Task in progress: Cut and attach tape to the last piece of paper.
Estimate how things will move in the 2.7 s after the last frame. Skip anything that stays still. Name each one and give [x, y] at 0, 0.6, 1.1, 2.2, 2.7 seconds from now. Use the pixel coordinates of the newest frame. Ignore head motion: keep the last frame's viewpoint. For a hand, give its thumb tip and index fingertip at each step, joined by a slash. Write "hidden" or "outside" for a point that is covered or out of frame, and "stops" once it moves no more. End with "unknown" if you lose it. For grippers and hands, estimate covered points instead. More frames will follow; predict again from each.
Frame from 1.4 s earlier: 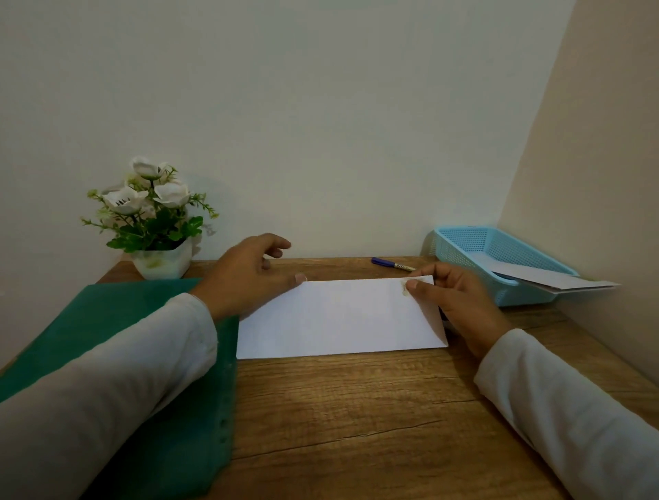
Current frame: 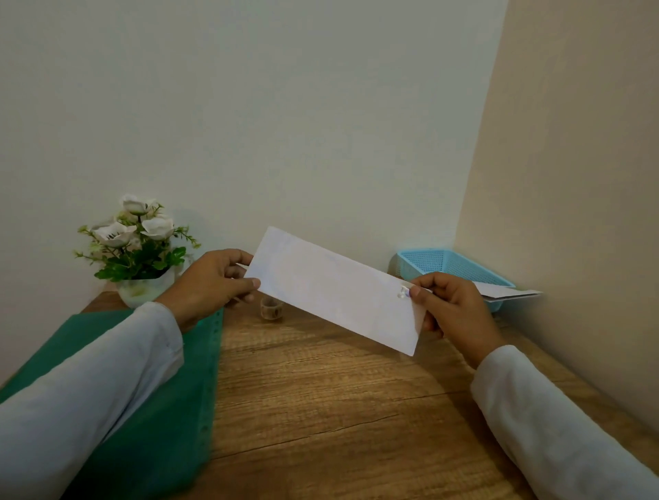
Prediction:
white envelope with tape: [336, 292] [475, 269] [491, 287] [488, 294] [488, 294]
left hand: [257, 284]/[261, 268] [402, 260]/[396, 246] [467, 318]/[462, 295] [234, 335]/[229, 310] [209, 395]/[201, 349]
right hand: [414, 287]/[408, 290] [553, 280]/[548, 281] [551, 279]/[551, 280] [319, 335]/[324, 330] [242, 404]/[240, 360]

